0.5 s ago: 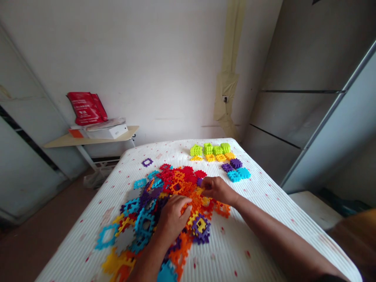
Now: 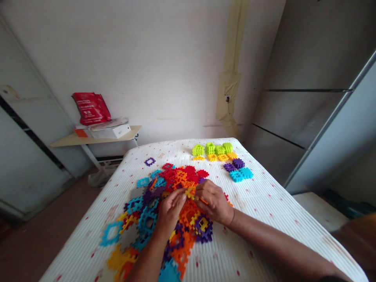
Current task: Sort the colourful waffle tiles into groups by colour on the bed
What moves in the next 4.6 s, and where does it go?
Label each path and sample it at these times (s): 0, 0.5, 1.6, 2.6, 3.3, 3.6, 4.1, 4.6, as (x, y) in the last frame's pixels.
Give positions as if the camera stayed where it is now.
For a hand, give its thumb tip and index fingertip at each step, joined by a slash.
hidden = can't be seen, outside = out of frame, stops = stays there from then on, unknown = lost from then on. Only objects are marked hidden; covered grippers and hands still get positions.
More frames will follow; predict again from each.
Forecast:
yellow open-centre waffle tile: (192, 191) (187, 193) (211, 157) stops
yellow window-pattern waffle tile: hidden hidden hidden hidden hidden (193, 211) (190, 199) (192, 192)
left hand: (185, 195)/(186, 190) (181, 194)/(180, 188) (181, 194)/(180, 190) (195, 212)/(198, 197) (195, 214)/(199, 215) (194, 212)/(198, 211) (187, 200)/(188, 197) (186, 198)/(186, 199)
right hand: (197, 199)/(196, 201) (192, 205)/(192, 193) (211, 158)/(213, 157) (209, 191)/(207, 192) (207, 196)/(206, 192) (206, 198)/(202, 190) (201, 200)/(194, 197) (197, 194)/(192, 188)

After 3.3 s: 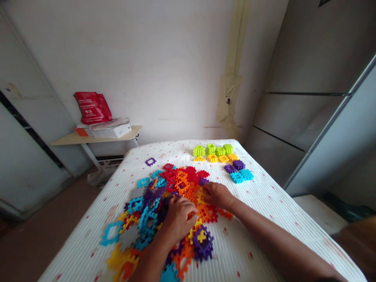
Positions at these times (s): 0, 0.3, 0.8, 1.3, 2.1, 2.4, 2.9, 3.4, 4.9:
yellow window-pattern waffle tile: hidden (193, 212) (191, 199) (193, 193) (184, 188) (186, 190) (190, 187) (225, 158) (222, 158)
left hand: (196, 215)/(200, 215) (194, 212)/(199, 212) (188, 201)/(189, 197) (187, 198)/(186, 199) (187, 197)/(187, 197) (188, 197)/(190, 198) (184, 194)/(186, 193) (186, 196)/(187, 196) (187, 196)/(187, 196)
right hand: (207, 196)/(206, 193) (206, 198)/(202, 191) (201, 201)/(195, 198) (198, 195)/(193, 188) (191, 203)/(189, 187) (188, 205)/(189, 190) (193, 194)/(192, 183) (225, 161)/(227, 159) (225, 160)/(223, 159)

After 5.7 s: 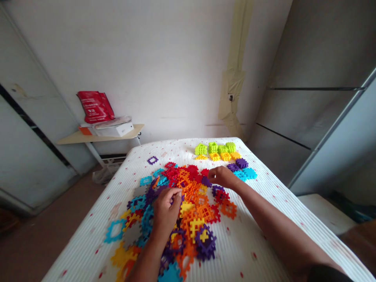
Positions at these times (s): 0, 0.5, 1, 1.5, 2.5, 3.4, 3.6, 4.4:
solid yellow waffle tile: (187, 208) (187, 208) (187, 211) (188, 212) (189, 212) (187, 208) (185, 199) (189, 190)
left hand: (180, 194)/(182, 192) (183, 209)/(185, 200) (180, 208)/(184, 209) (181, 207)/(188, 208) (184, 216)/(188, 211) (181, 201)/(186, 203) (177, 197)/(186, 192) (180, 196)/(183, 188)
right hand: (213, 180)/(209, 181) (206, 195)/(205, 186) (206, 195)/(205, 185) (206, 195)/(205, 186) (209, 188)/(205, 183) (215, 183)/(209, 180) (210, 185)/(205, 183) (195, 200)/(192, 183)

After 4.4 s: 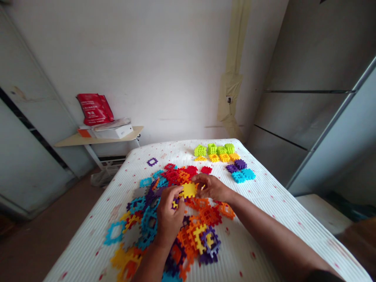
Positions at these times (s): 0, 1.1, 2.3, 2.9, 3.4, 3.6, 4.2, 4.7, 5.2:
solid yellow waffle tile: (189, 190) (188, 191) (234, 156) stops
solid yellow waffle tile: (204, 189) (204, 189) (204, 189) (205, 186) (205, 182) (205, 183) (205, 184) (202, 185) (191, 194)
solid purple waffle tile: (207, 177) (207, 177) (207, 177) (206, 175) (206, 170) stops
left hand: (180, 197)/(183, 189) (182, 193)/(178, 194) (180, 192)/(179, 191) (190, 199)/(190, 198) (190, 203)/(194, 200) (190, 203)/(194, 201) (189, 203)/(193, 201) (189, 200)/(190, 193) (185, 194)/(184, 193)
right hand: (195, 200)/(191, 183) (184, 203)/(188, 190) (232, 157)/(236, 155) (207, 187)/(208, 185) (203, 186)/(208, 177) (204, 186)/(207, 178) (204, 190)/(203, 179) (208, 192)/(199, 175) (198, 201)/(187, 186)

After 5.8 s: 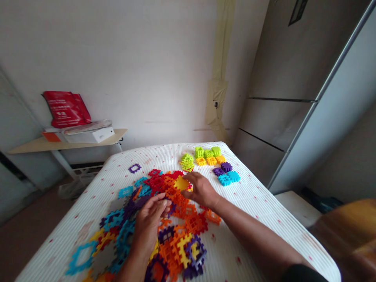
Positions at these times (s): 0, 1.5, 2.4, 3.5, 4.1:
solid yellow waffle tile: (182, 184) (220, 159) stops
stack of lime green waffle tiles: (187, 162) (187, 163) (186, 163) (185, 160) (185, 155)
right hand: (184, 191)/(183, 178) (193, 170)/(186, 163) (188, 173)/(185, 164) (189, 161)/(185, 157) (189, 153)/(185, 149)

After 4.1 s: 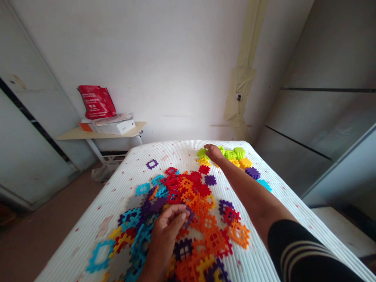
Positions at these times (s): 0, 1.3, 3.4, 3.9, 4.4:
left hand: (186, 212)/(185, 209) (187, 214)/(186, 211) (200, 172)/(203, 165) (204, 175)/(206, 169) (197, 157)/(194, 154)

